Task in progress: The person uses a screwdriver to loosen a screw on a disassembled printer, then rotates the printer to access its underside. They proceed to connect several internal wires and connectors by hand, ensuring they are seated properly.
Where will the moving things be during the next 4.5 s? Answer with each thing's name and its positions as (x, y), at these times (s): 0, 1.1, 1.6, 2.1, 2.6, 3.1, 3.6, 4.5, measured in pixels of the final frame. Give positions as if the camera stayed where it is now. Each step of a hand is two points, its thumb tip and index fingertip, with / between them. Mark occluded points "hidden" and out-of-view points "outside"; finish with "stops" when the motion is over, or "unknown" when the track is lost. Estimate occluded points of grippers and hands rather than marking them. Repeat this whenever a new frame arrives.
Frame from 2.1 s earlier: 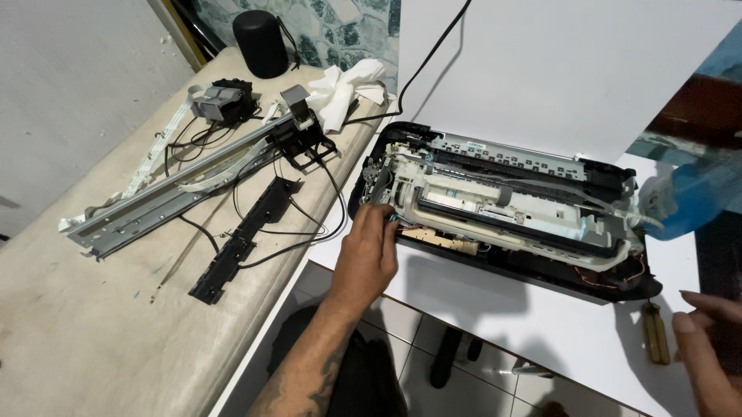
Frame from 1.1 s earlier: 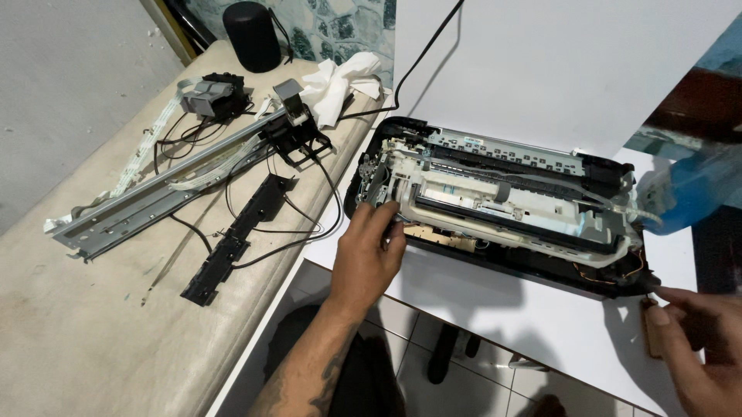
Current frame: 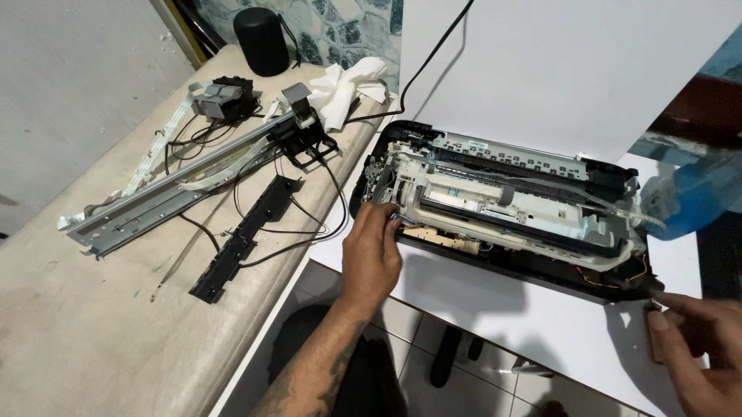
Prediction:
thin blue and white printer wires: (397, 215) (395, 215) (393, 219) (384, 223) (403, 218) (404, 223) (412, 229) (410, 228)
left hand: (393, 221)/(397, 209) (401, 221)/(395, 201) (398, 226)/(393, 207) (344, 211)/(339, 197) (398, 231)/(405, 219) (395, 230)/(406, 229) (396, 234)/(411, 227) (407, 239)/(407, 234)
right hand: (656, 320)/(662, 296) (645, 325)/(645, 302) (634, 318)/(634, 302) (632, 315)/(631, 297) (600, 317)/(594, 304) (423, 258)/(420, 236) (426, 259)/(418, 224) (433, 249)/(424, 239)

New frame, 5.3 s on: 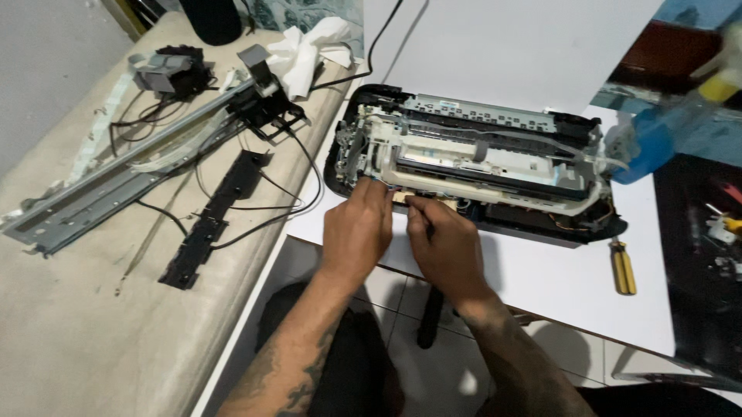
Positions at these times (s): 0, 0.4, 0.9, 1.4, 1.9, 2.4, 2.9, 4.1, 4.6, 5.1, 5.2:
thin blue and white printer wires: (394, 190) (387, 185) (464, 205) (464, 205) (465, 205) (465, 205) (465, 206) (465, 206) (464, 206) (460, 207) (457, 204)
left hand: (390, 195)/(384, 197) (391, 195)/(385, 198) (415, 203)/(414, 204) (420, 201)/(423, 198) (427, 195)/(428, 179) (427, 200)/(429, 180) stops
right hand: (412, 209)/(404, 199) (451, 224)/(454, 219) (472, 216)/(468, 216) (470, 213)/(471, 208) (470, 209)/(471, 208) (471, 209)/(466, 210) (474, 208)/(473, 209) (473, 209)/(468, 206) (471, 207)/(469, 209) (461, 209)/(466, 210) (460, 203)/(467, 210)

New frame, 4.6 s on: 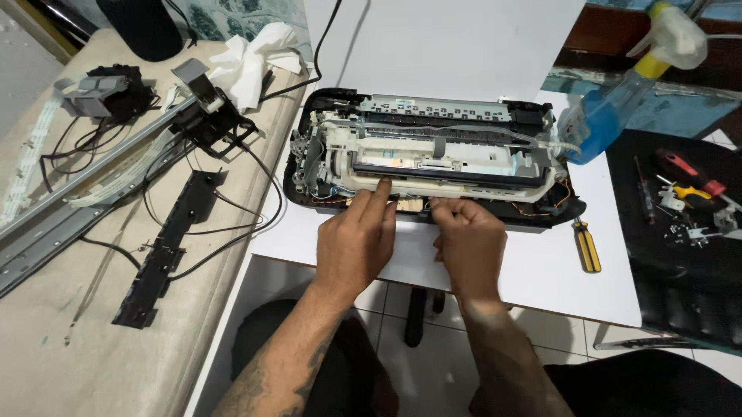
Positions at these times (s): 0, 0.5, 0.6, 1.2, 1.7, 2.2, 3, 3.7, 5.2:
thin blue and white printer wires: (428, 204) (423, 205) (420, 202) (425, 205) (425, 204) (427, 204) (412, 202) (413, 202) (427, 205)
left hand: (392, 207)/(390, 180) (391, 206)/(389, 180) (391, 205)/(389, 180) (389, 205)/(385, 178) (388, 205)/(386, 179) (389, 206)/(388, 181) (387, 207)/(388, 177) (386, 208)/(389, 180) (403, 221)/(412, 209)
right hand: (434, 204)/(433, 206) (425, 207)/(430, 207) (423, 201)/(431, 207) (431, 207)/(436, 208) (438, 216)/(431, 205) (393, 238)/(420, 204) (416, 213)/(423, 209) (417, 209)/(427, 208) (458, 224)/(450, 222)

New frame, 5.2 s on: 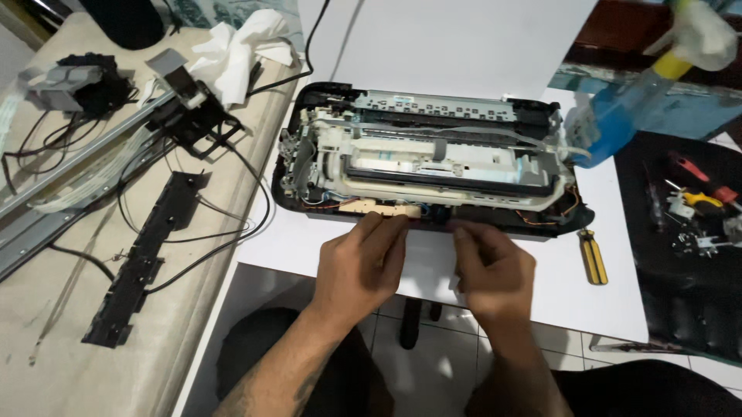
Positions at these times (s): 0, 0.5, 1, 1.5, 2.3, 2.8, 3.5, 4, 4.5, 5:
thin blue and white printer wires: (427, 213) (427, 215) (431, 212) (427, 210) (431, 212) (430, 211) (431, 211) (430, 210) (423, 210) (318, 202)
left hand: (400, 232)/(410, 219) (418, 235)/(428, 214) (417, 233)/(430, 211) (404, 224)/(418, 201) (422, 206)/(428, 160) (424, 204)/(428, 160) (420, 204)/(429, 159) (425, 209)/(424, 157) (255, 195)/(260, 210) (308, 214)/(302, 197)
right hand: (459, 234)/(451, 231) (443, 231)/(431, 219) (447, 224)/(437, 208) (443, 225)/(434, 208) (443, 228)/(436, 213) (445, 227)/(436, 210) (443, 228)/(438, 207) (437, 232)/(434, 208) (434, 239)/(436, 217) (433, 241)/(437, 215)

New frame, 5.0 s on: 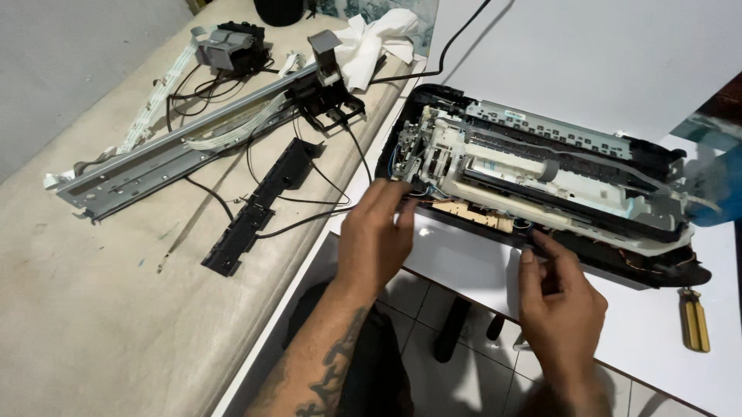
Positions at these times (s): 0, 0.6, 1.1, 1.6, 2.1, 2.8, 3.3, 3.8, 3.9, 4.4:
thin blue and white printer wires: (420, 195) (431, 189) (432, 188) (428, 189) (393, 172) (407, 170) (422, 170) (417, 174) (415, 173) (431, 183)
left hand: (414, 203)/(414, 187) (429, 197)/(428, 179) (422, 191)/(427, 181) (425, 197)/(429, 181) (365, 161)/(376, 154) (364, 180)/(378, 170) (379, 191)/(405, 167) (377, 182)/(385, 166) (379, 182)/(382, 167) (399, 193)/(390, 203)
right hand: (529, 258)/(535, 235) (522, 259)/(534, 235) (519, 258)/(531, 235) (519, 258)/(531, 236) (523, 257)/(536, 236) (467, 198)/(473, 184) (437, 213)/(430, 177) (435, 204)/(432, 176) (433, 203)/(435, 177) (432, 196)/(433, 177)

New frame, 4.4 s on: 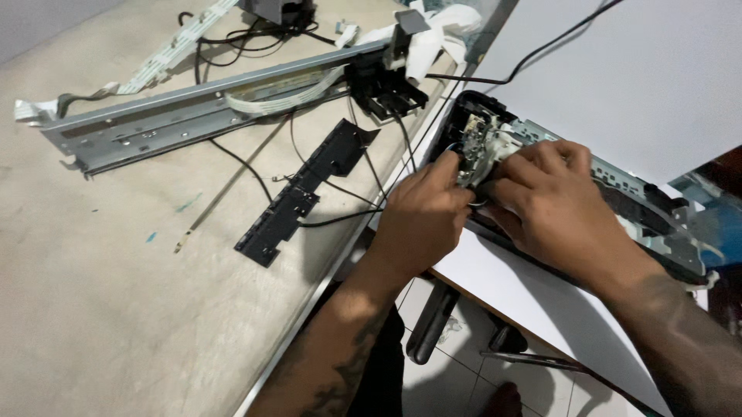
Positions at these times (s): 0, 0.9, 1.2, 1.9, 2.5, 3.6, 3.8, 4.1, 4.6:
thin blue and white printer wires: (473, 195) (477, 205) (482, 213) (485, 210) (484, 208) (489, 212) (490, 211) (495, 215) (497, 219)
left hand: (458, 202)/(451, 213) (470, 209)/(484, 198) (484, 224)/(482, 199) (480, 212)/(483, 223) (491, 222)/(486, 220) (482, 231)/(483, 227) (485, 228)/(487, 224) (490, 226)/(496, 218) (493, 227)/(491, 215)
right hand: (487, 210)/(492, 192) (486, 218)/(501, 197) (540, 221)/(546, 198) (611, 299)/(613, 290) (647, 308)/(655, 299) (670, 326)/(677, 316) stops

